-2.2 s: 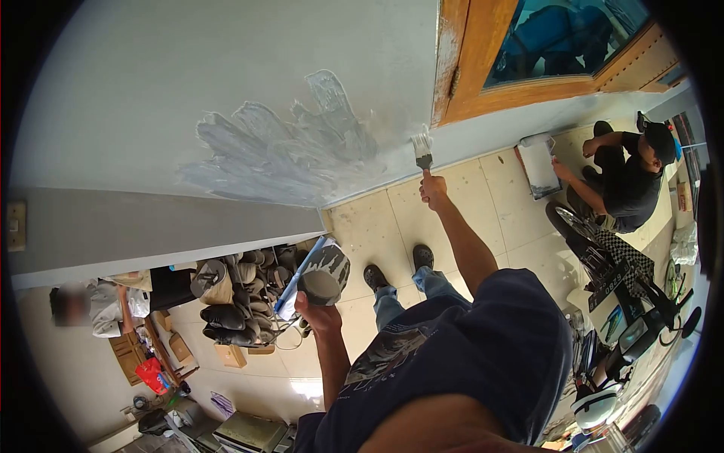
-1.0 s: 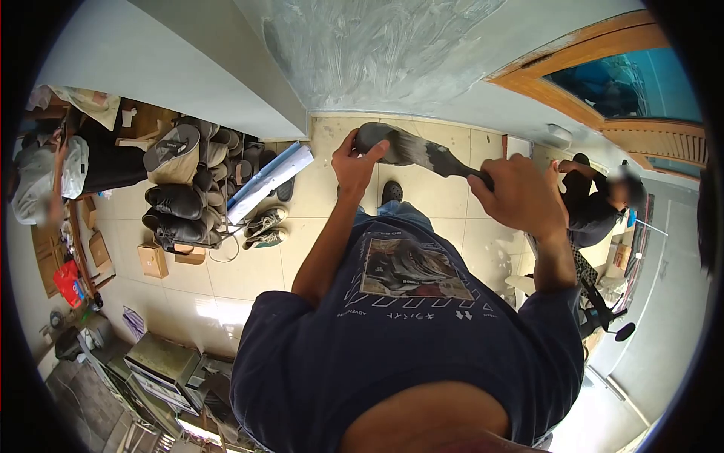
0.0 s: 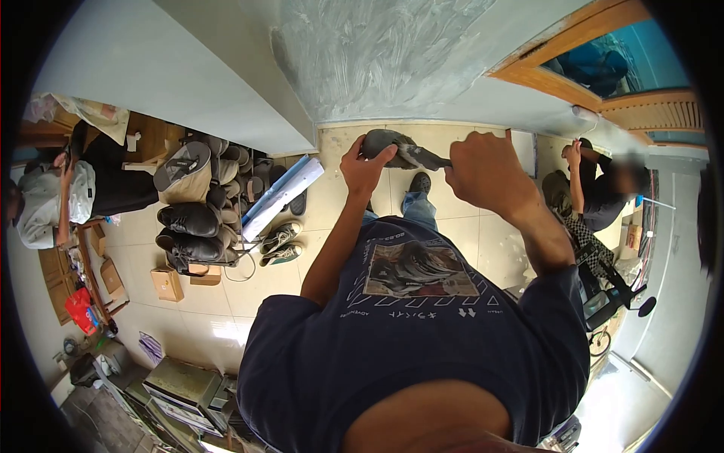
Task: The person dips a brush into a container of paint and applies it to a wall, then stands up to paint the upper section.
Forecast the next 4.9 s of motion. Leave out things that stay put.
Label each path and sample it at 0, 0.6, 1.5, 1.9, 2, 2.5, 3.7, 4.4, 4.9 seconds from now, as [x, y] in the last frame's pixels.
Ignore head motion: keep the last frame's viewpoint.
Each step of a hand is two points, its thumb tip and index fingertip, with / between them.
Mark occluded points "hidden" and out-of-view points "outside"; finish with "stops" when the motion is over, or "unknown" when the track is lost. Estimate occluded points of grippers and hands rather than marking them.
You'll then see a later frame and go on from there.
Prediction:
dark-handled paintbrush: [425, 159] [451, 162] [468, 139] [461, 145] [459, 145] [468, 142] [472, 141] [476, 144] [524, 133]
small paint-streaked cup: [382, 148] [402, 154] [406, 129] [402, 134] [405, 135] [406, 133] [405, 132] [410, 130] [447, 125]
left hand: [389, 146]/[372, 137] [402, 150]/[396, 142] [404, 120]/[392, 118] [400, 124]/[393, 126] [400, 124]/[394, 127] [398, 119]/[394, 121] [397, 118]/[396, 123] [408, 120]/[401, 122] [442, 112]/[439, 117]
right hand: [463, 169]/[466, 166] [452, 171]/[458, 161] [492, 139]/[490, 138] [489, 145]/[485, 142] [487, 146]/[484, 143] [500, 148]/[496, 144] [508, 151]/[500, 144] [504, 151]/[499, 145] [553, 146]/[540, 138]

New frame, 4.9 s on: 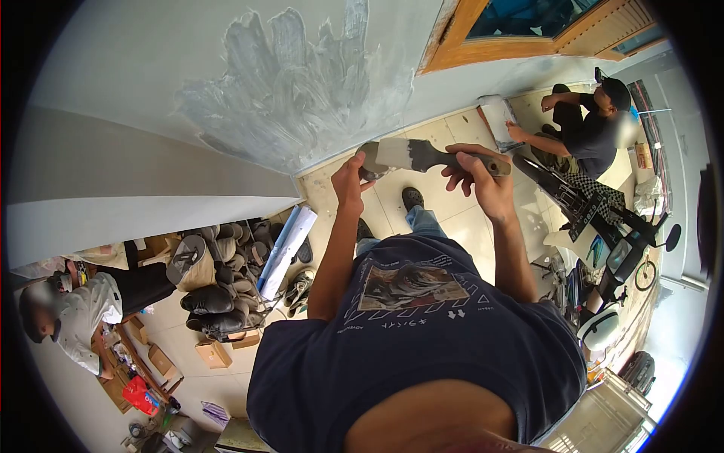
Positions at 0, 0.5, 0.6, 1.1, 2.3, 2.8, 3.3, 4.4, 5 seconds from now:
dark-handled paintbrush: [425, 156] [465, 118] [468, 112] [455, 60] [446, 3] [409, 51] [402, 109] [406, 67] [409, 78]
small paint-streaked cup: [372, 162] [395, 133] [398, 129] [387, 131] [336, 177] [334, 183] [335, 174] [340, 176] [354, 166]
left hand: [359, 155]/[364, 156] [384, 125]/[384, 128] [386, 121]/[386, 125] [374, 128]/[373, 131] [316, 178]/[321, 174] [313, 188]/[318, 184] [317, 181]/[322, 172] [319, 185]/[322, 174] [333, 176]/[335, 165]
right hand: [464, 155]/[450, 151] [504, 124]/[489, 119] [509, 119]/[493, 114] [494, 65]/[475, 69] [461, 23]/[441, 8] [415, 74]/[408, 76] [403, 117]/[399, 120] [410, 87]/[405, 87] [416, 85]/[419, 91]

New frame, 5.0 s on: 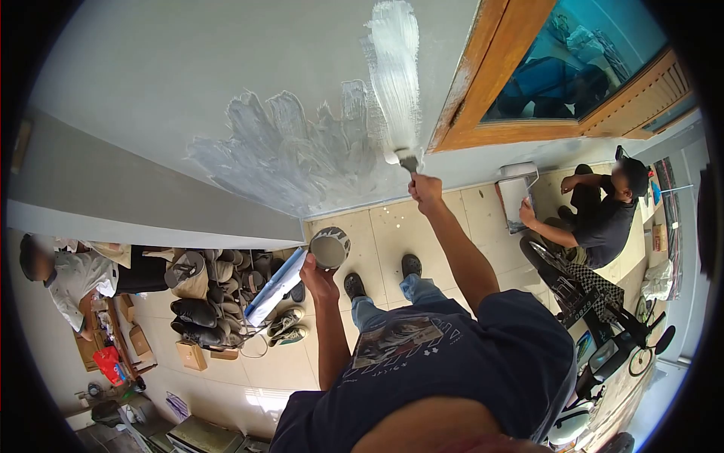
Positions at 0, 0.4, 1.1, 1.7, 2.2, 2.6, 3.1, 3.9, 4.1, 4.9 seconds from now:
dark-handled paintbrush: [408, 163] [449, 77] [424, 140] [408, 190] [379, 124] [360, 23] [391, 184] [313, 5] [347, 0] [398, 124]
small paint-streaked cup: [329, 248] [325, 247] [328, 250] [344, 247] [298, 265] [300, 265] [307, 265] [295, 262] [296, 261] [304, 257]
left hand: [306, 255]/[315, 242] [302, 253]/[311, 239] [304, 259]/[313, 245] [323, 255]/[333, 238] [275, 271]/[289, 253] [276, 269]/[289, 256] [284, 271]/[297, 253] [271, 267]/[285, 253] [273, 266]/[288, 250] [279, 260]/[295, 248]
right hand: [414, 172]/[415, 178] [455, 110]/[447, 110] [424, 165]/[421, 160] [408, 199]/[406, 200] [385, 151]/[385, 147] [364, 88]/[377, 69] [391, 196]/[393, 195] [311, 38]/[339, 20] [354, 56]/[370, 44] [398, 145]/[397, 144]

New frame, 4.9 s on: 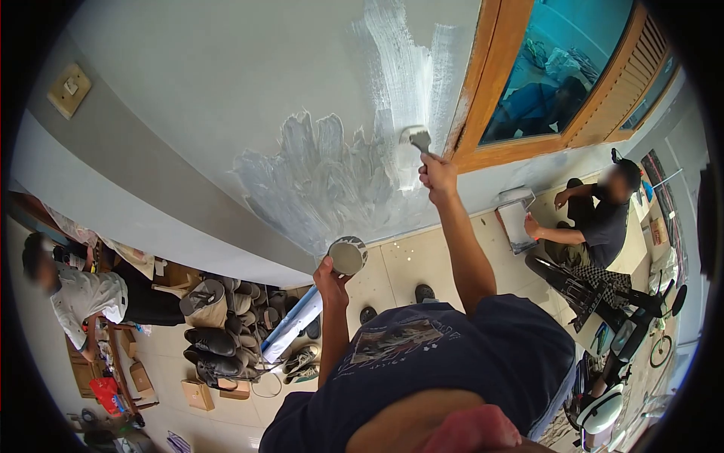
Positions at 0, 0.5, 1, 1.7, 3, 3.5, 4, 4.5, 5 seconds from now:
dark-handled paintbrush: [421, 140] [400, 153] [381, 166] [343, 18] [398, 150] [374, 32] [380, 159] [378, 125] [347, 117]
small paint-streaked cup: [347, 256] [351, 246] [344, 262] [315, 264] [355, 256] [372, 250] [357, 260] [322, 260] [322, 270]
left hand: [327, 257]/[337, 250] [330, 250]/[340, 238] [323, 265]/[334, 257] [295, 269]/[305, 257] [332, 260]/[341, 248] [350, 247]/[366, 236] [334, 256]/[351, 245] [299, 263]/[312, 253] [301, 272]/[314, 262]
right hand: [423, 156]/[421, 157] outside [385, 188]/[387, 187] [354, 64]/[363, 55] [404, 170]/[405, 166] [386, 80]/[390, 63] [389, 186]/[388, 182] [376, 150]/[373, 154] [354, 142]/[347, 158]

